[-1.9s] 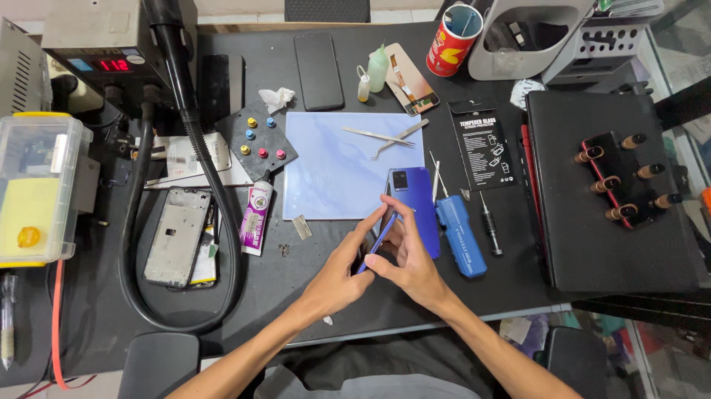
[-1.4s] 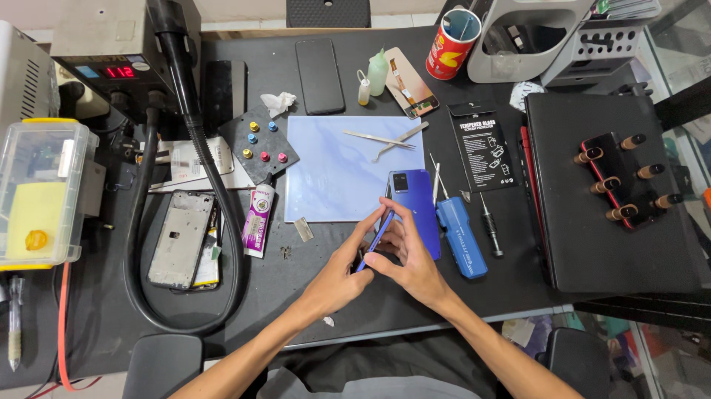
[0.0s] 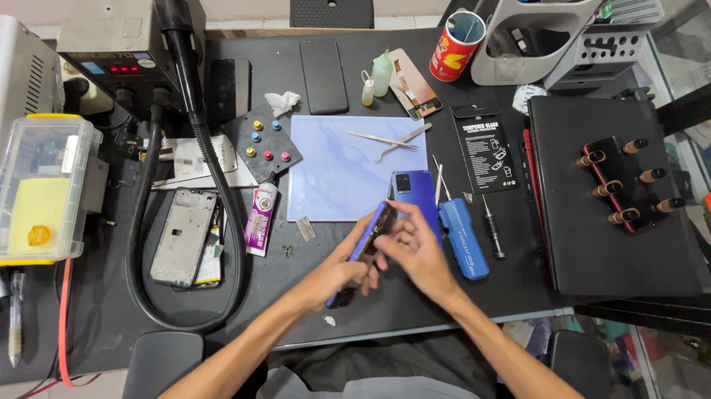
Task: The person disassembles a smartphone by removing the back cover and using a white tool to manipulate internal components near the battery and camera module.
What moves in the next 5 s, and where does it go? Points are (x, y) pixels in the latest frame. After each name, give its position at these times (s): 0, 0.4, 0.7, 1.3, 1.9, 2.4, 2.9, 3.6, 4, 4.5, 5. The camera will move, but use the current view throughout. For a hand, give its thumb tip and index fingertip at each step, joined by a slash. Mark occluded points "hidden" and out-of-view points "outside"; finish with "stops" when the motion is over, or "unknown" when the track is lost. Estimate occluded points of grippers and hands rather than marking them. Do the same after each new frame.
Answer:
left hand: (364, 275)/(382, 211) (353, 275)/(391, 236) (352, 279)/(393, 245) (351, 277)/(388, 232) (352, 277)/(386, 230) (354, 278)/(382, 227) (357, 282)/(384, 228) (345, 271)/(386, 268) (344, 270)/(386, 264) (360, 287)/(386, 224) (362, 288)/(390, 225)
right hand: (382, 243)/(386, 206) (406, 221)/(399, 214) (407, 220)/(404, 223) (405, 225)/(399, 220) (404, 225)/(400, 222) (402, 229)/(402, 222) (401, 240)/(409, 235) (412, 223)/(418, 221) (407, 223)/(405, 218) (402, 234)/(407, 227) (403, 236)/(415, 230)

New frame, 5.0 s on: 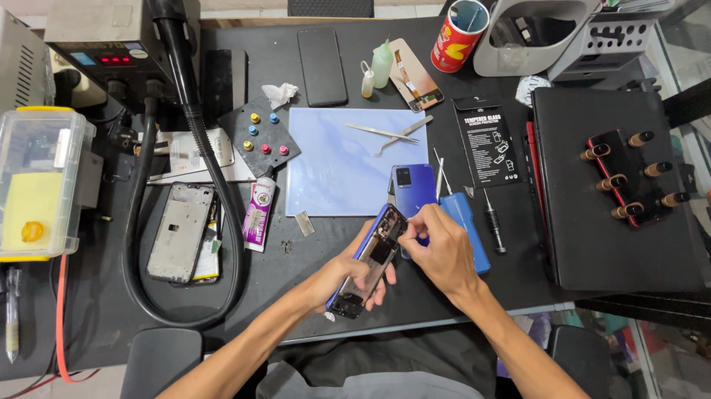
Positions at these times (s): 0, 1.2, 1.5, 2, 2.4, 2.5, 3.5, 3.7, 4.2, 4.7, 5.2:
opened smartphone with exposed internals: (368, 260) (345, 238) (347, 240) (354, 248) (367, 261) (369, 262) (372, 262) (373, 263) (370, 263) (369, 268) (365, 262)
left hand: (362, 284)/(391, 220) (321, 254)/(380, 252) (327, 253)/(383, 241) (349, 251)/(386, 234) (369, 267)/(394, 231) (370, 269)/(393, 226) (376, 273)/(384, 215) (377, 278)/(385, 214) (374, 277)/(381, 208) (376, 279)/(387, 214) (372, 268)/(382, 212)
right hand: (405, 232)/(417, 226) (384, 259)/(388, 251) (394, 235)/(388, 226) (410, 221)/(397, 215) (413, 217)/(405, 214) (407, 218)/(406, 212) (389, 238)/(392, 222) (378, 244)/(384, 231) (378, 242)/(382, 236) (379, 246)/(385, 240) (375, 255)/(381, 247)

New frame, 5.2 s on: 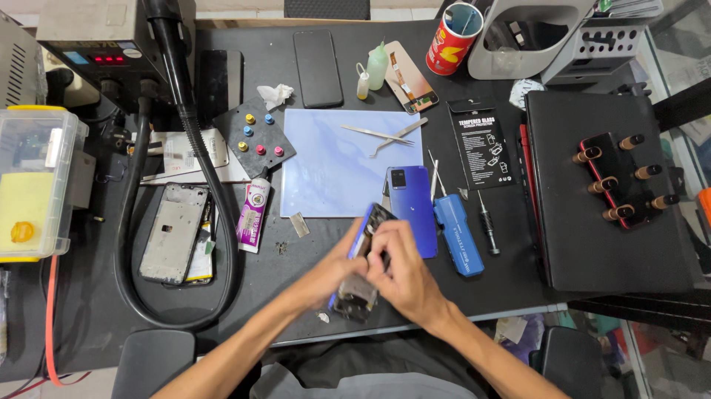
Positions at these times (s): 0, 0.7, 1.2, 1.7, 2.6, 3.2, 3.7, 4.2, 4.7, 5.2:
opened smartphone with exposed internals: (362, 263) (344, 235) (349, 244) (352, 254) (352, 251) (347, 248) (343, 244) (342, 246) (336, 260) (330, 294)
thin white-handled blade tool: (434, 180) (434, 180) (434, 180) (434, 180) (434, 180) (434, 180) (435, 180) (431, 181) (437, 212) (431, 256)
left hand: (369, 268)/(379, 212) (338, 247)/(361, 198) (347, 238)/(358, 191) (358, 221)/(361, 208) (359, 225)/(357, 211) (354, 222)/(351, 209) (349, 216)/(345, 203) (349, 220)/(344, 205) (341, 235)/(339, 220) (337, 266)/(335, 251)
right hand: (372, 256)/(378, 247) (396, 229)/(406, 222) (397, 224)/(396, 216) (388, 230)/(384, 229) (447, 202)/(455, 180) (431, 191)/(446, 188) (429, 202)/(439, 173) (427, 203)/(434, 190) (429, 213)/(433, 203) (423, 244)/(434, 236)

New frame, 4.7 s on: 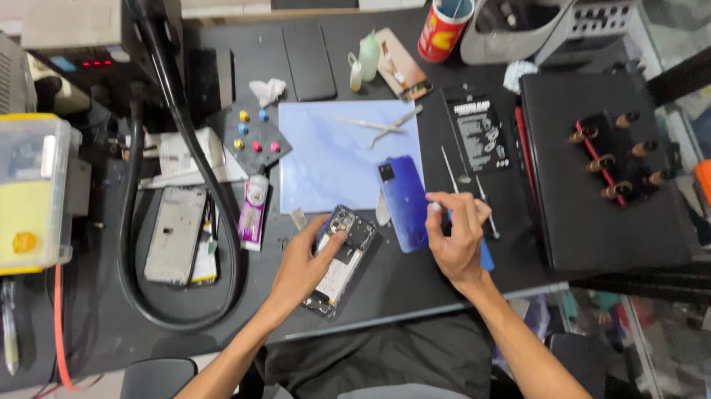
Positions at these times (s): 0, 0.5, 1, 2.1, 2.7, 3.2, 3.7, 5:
opened smartphone with exposed internals: (339, 260) (335, 294) (335, 295) (335, 300) (332, 278) (325, 273) (329, 270) (331, 270)
thin white-handled blade tool: (437, 207) (433, 251) (415, 256) (409, 263) (396, 296) (393, 294) (396, 290) (399, 303)
left hand: (343, 235)/(339, 220) (340, 267)/(338, 251) (339, 268)/(335, 252) (338, 271)/(337, 255) (337, 267)/(323, 233) (352, 280)/(317, 226) (353, 284)/(319, 225) (350, 286)/(317, 226)
right hand: (429, 209)/(432, 198) (424, 239)/(435, 231) (402, 252)/(397, 238) (394, 258)/(397, 254) (381, 275)/(383, 262) (376, 278)/(383, 271) (379, 275)/(384, 269) (376, 279)/(378, 267)

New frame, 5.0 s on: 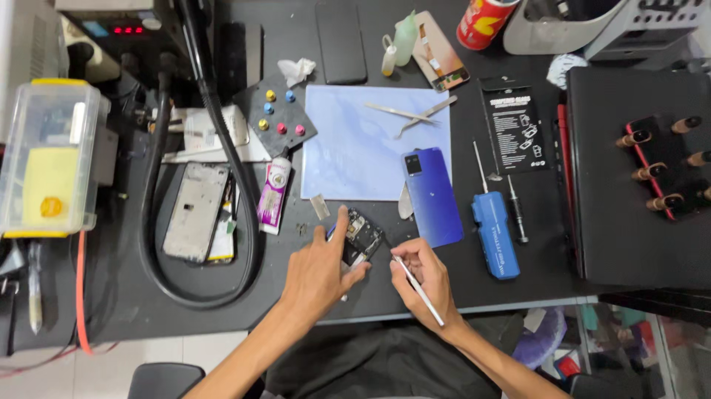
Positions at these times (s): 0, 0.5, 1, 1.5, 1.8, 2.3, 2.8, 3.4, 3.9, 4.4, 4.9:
thin white-handled blade tool: (417, 288) (417, 273) (413, 271) (414, 270) (419, 273) (414, 265) (418, 267) (422, 279) stops

